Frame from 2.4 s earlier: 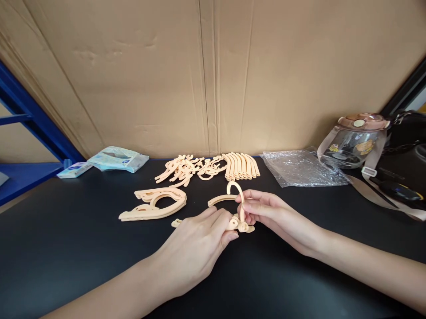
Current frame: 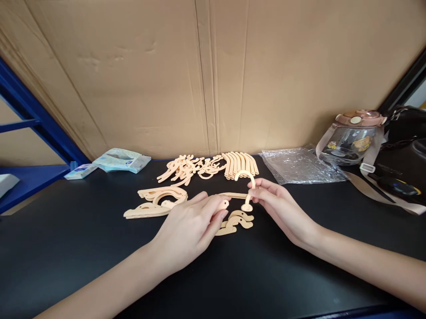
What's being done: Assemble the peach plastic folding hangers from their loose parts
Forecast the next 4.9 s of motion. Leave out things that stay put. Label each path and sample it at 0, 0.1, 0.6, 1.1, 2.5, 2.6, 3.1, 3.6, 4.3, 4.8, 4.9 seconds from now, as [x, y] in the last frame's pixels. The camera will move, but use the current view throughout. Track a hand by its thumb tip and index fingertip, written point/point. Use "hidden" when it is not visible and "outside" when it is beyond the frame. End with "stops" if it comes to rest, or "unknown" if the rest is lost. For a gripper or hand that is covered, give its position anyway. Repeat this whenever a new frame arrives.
peach plastic hanger hook: [252, 181] [249, 181] [245, 186] [245, 187] [245, 187] stops
peach curved hanger arm: [196, 206] [200, 206] [208, 210] [208, 210] [207, 211] [207, 211] [210, 211] [208, 209] [209, 210] stops
left hand: [225, 211]/[229, 209] [225, 212]/[227, 213] [234, 219]/[240, 212] [232, 219]/[243, 206] [232, 222]/[241, 213] [232, 222]/[240, 214] [235, 222]/[248, 213] [228, 223]/[245, 217] [230, 218]/[242, 209] [233, 222]/[244, 216] [233, 221]/[243, 214]
right hand: [246, 191]/[248, 192] [248, 189]/[247, 187] [245, 195]/[245, 192] [244, 195]/[243, 193] [242, 200]/[247, 197] [242, 199]/[247, 197] [240, 197]/[244, 198] [239, 202]/[237, 204] [241, 203]/[242, 201] [238, 207]/[244, 207] [237, 208]/[244, 207]

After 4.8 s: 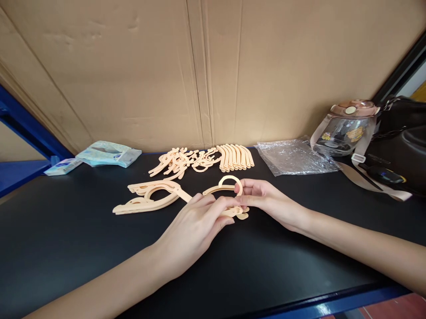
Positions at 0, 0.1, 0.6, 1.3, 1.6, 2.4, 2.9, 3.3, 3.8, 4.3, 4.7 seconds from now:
peach plastic hanger hook: [238, 183] [239, 182] [243, 179] [204, 166] [208, 167] [218, 174] [215, 171] [217, 171] [222, 178] [211, 164] [211, 164]
peach curved hanger arm: [205, 206] [205, 206] [196, 211] [182, 203] [186, 216] [190, 226] [192, 220] [195, 217] [199, 217] [199, 209] [198, 214]
peach curved hanger arm: [226, 187] [227, 187] [225, 187] [233, 184] [235, 194] [237, 200] [236, 202] [236, 203] [236, 207] [238, 192] [246, 203]
left hand: [228, 214]/[240, 207] [228, 213]/[238, 206] [218, 206]/[222, 198] [209, 182]/[208, 187] [210, 184]/[216, 187] [218, 194]/[225, 197] [216, 191]/[222, 190] [217, 191]/[222, 191] [217, 201]/[224, 207] [218, 191]/[220, 183] [215, 189]/[214, 180]
right hand: [233, 198]/[240, 199] [232, 200]/[240, 199] [232, 192]/[236, 194] [249, 181]/[239, 186] [235, 192]/[239, 196] [235, 198]/[242, 203] [234, 199]/[240, 206] [234, 197]/[241, 206] [235, 199]/[245, 211] [243, 187]/[240, 173] [239, 225]/[228, 219]

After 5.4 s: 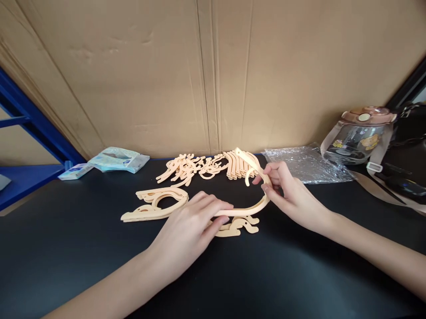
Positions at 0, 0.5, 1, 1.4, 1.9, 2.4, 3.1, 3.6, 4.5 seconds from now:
peach plastic hanger hook: [250, 173] [247, 192] [248, 193] [248, 196] [246, 201] [247, 203] [245, 205] stops
peach curved hanger arm: [241, 212] [249, 206] [247, 204] [250, 211] [252, 219] [253, 219] [252, 222] [252, 225] [254, 229]
peach curved hanger arm: [255, 165] [248, 187] [246, 191] [246, 192] [242, 195] [243, 198] [240, 200] stops
peach S-shaped hanger extension: [235, 222] [235, 222] [233, 226] [218, 213] [216, 217] [218, 223] [221, 227] [221, 231] [225, 238]
left hand: [226, 215]/[234, 214] [232, 214]/[239, 205] [235, 235]/[236, 238] [213, 210]/[225, 211] [226, 211]/[212, 230] [239, 229]/[219, 231] [233, 227]/[219, 237] [240, 231]/[216, 237] [243, 239]/[219, 243]
right hand: [266, 186]/[264, 180] [264, 188]/[251, 186] [251, 213]/[242, 205] [252, 216]/[251, 214] [255, 223]/[254, 220] [256, 224]/[256, 223] [254, 227]/[255, 226] [254, 230]/[254, 227] [257, 236]/[252, 226]

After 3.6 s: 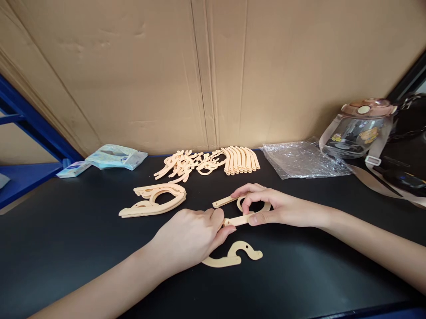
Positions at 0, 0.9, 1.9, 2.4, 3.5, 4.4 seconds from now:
peach plastic hanger hook: [239, 202] [239, 203] [237, 200] [234, 201] [234, 199] [221, 210]
peach curved hanger arm: [246, 219] [249, 223] [251, 226] [250, 235] [240, 215] [207, 200]
peach curved hanger arm: [234, 197] [235, 197] [237, 194] [237, 195] [239, 194] [222, 224]
peach S-shaped hanger extension: [216, 225] [220, 232] [214, 209] [239, 224] [224, 208] [221, 197]
left hand: [234, 226]/[212, 231] [237, 232]/[214, 237] [211, 229]/[228, 238] [221, 223]/[242, 224] [219, 208]/[232, 208] [210, 200]/[213, 204]
right hand: [248, 224]/[249, 222] [251, 230]/[247, 220] [248, 199]/[248, 198] [246, 201]/[247, 198] [244, 200]/[243, 193] [240, 229]/[231, 224]

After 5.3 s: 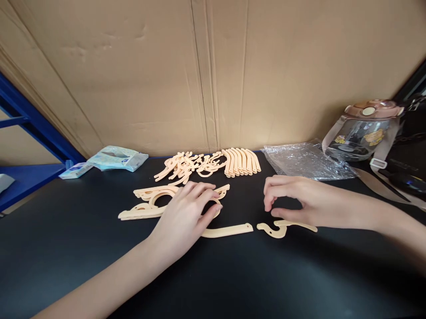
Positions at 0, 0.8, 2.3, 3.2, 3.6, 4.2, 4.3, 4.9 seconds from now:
peach plastic hanger hook: [217, 204] [218, 201] [220, 199] [227, 205] [225, 201] [228, 205] [230, 206] [260, 228]
peach curved hanger arm: [203, 198] [197, 196] [198, 195] [204, 196] [203, 197] [210, 202] [210, 203] [248, 257]
peach curved hanger arm: [225, 231] [230, 233] [229, 225] [231, 239] [234, 236] [247, 247] [248, 244] [275, 236]
peach S-shaped hanger extension: [219, 194] [208, 187] [208, 185] [216, 188] [213, 188] [224, 206] [226, 209] [238, 229]
peach S-shaped hanger extension: [283, 227] [280, 219] [268, 224] [268, 241] [260, 219] [254, 233] [255, 231] [260, 219]
left hand: [219, 207]/[219, 203] [246, 237]/[243, 234] [247, 229]/[238, 236] [251, 249]/[243, 243] [247, 242]/[252, 242] [221, 202]/[226, 198] [221, 201]/[226, 199] [226, 228]/[250, 207]
right hand: [275, 216]/[272, 217] [265, 225]/[276, 229] [262, 223]/[274, 237] [258, 252]/[269, 248] [264, 240]/[265, 229] [287, 250]/[270, 255] [292, 246]/[268, 256] [266, 208]/[264, 207]

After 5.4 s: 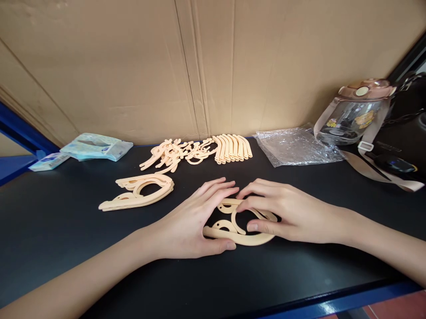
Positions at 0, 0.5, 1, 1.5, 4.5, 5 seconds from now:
peach plastic hanger hook: [234, 217] [230, 216] [170, 174] [132, 179] [131, 183] [131, 183]
peach curved hanger arm: [240, 238] [239, 235] [175, 191] [134, 196] stops
peach curved hanger arm: [248, 204] [245, 201] [181, 164] [142, 170] [140, 173] [140, 173]
peach S-shaped hanger extension: [225, 225] [222, 226] [157, 183] [118, 188] [117, 193] [117, 193]
peach S-shaped hanger extension: [228, 208] [225, 208] [159, 171] [121, 177] [121, 181] [121, 181]
left hand: [232, 243]/[242, 192] [236, 247]/[240, 191] [174, 196]/[181, 158] [129, 197]/[140, 164] unknown
right hand: [249, 221]/[241, 212] [248, 231]/[230, 218] [252, 196]/[241, 193] [242, 202]/[234, 199] [249, 208]/[235, 201] [250, 211]/[237, 202]

